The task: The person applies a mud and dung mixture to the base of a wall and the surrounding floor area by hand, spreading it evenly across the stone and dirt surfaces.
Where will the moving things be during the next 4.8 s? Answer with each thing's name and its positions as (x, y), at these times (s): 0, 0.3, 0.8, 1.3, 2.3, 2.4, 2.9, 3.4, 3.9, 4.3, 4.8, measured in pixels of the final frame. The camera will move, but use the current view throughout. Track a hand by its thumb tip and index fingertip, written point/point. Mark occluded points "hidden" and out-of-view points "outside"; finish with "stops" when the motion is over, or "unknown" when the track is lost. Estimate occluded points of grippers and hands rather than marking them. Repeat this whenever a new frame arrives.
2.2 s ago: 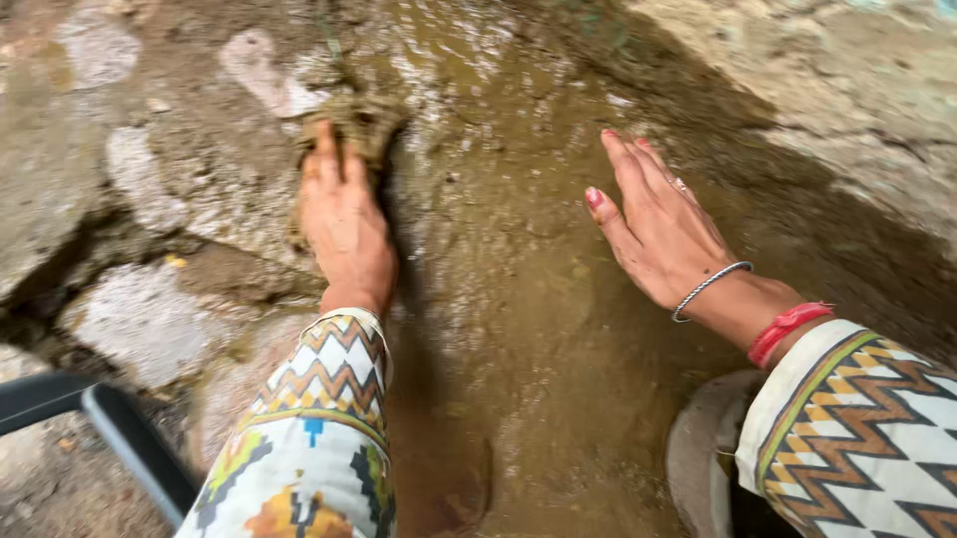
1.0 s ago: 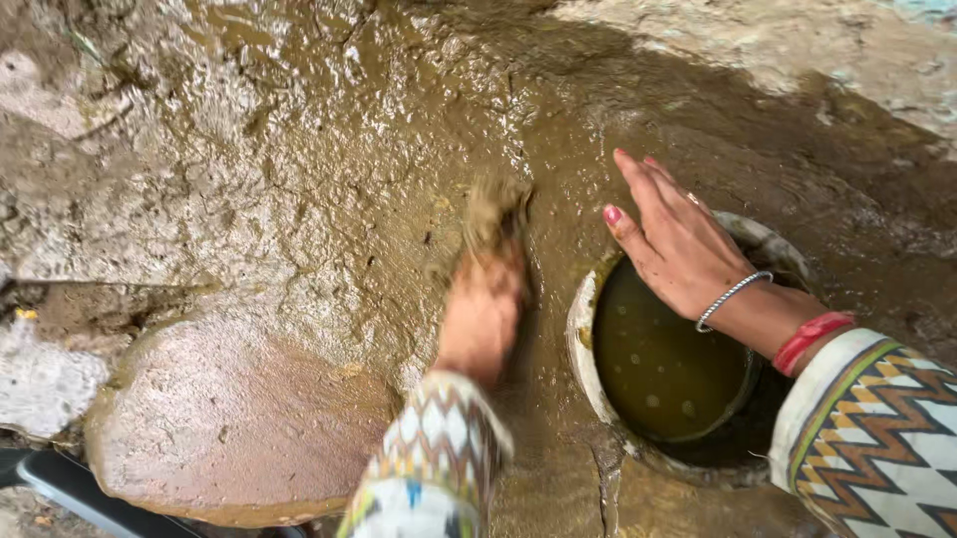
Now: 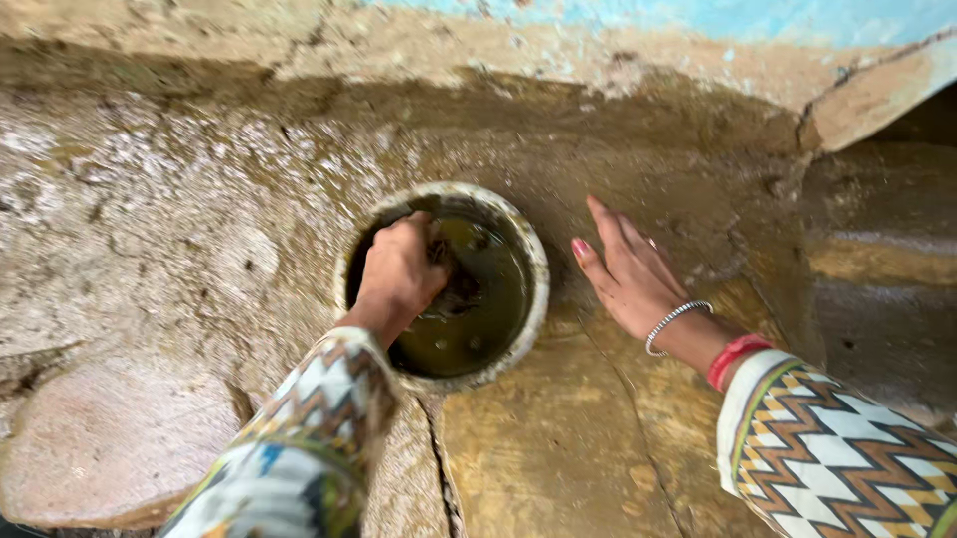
mud-soaked rag: (449, 272) (419, 294) (422, 319) (426, 236) (939, 431) outside (910, 375) (933, 397) stops
round woven mat: hidden hidden hidden outside outside outside outside outside outside (888, 352) (686, 148)
left hand: (443, 273)/(435, 232) (415, 331)/(421, 286) (425, 319)/(418, 285) (402, 262)/(407, 217) (898, 429)/(888, 397) (918, 433)/(914, 398) (887, 426)/(892, 413) outside outside outside (852, 176)/(834, 173)
right hand: (578, 244)/(597, 196) (588, 242)/(610, 194) (620, 254)/(646, 206) (734, 319)/(777, 273) outside outside outside outside outside outside outside

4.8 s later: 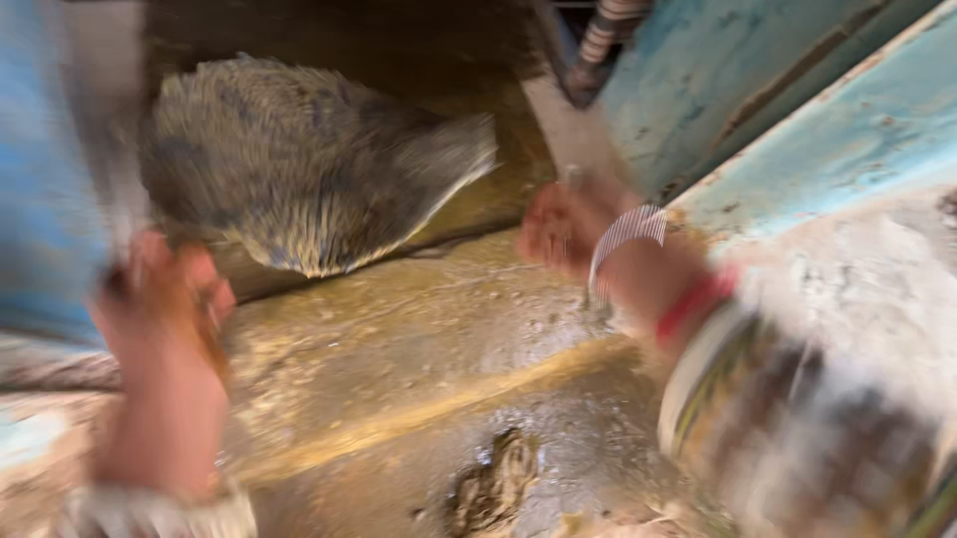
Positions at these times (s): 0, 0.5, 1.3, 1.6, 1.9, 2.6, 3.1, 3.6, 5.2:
mud-soaked rag: (493, 484) (477, 507) (872, 313) (883, 369) (956, 242) outside (842, 272) outside (773, 243)
small orange wrapper: (851, 386) (821, 387) (928, 369) outside outside outside outside stops
left hand: (177, 262)/(168, 259) outside/(462, 495) (815, 353)/(814, 306) (915, 440)/(921, 394) (893, 261)/(874, 237) (921, 273)/(904, 240) (785, 294)/(768, 265) (931, 255)/(943, 228) (686, 288)/(681, 262)
right hand: (548, 208)/(550, 207) (790, 387)/(806, 369) (946, 375)/(938, 359) outside outside outside outside outside (922, 356)/outside

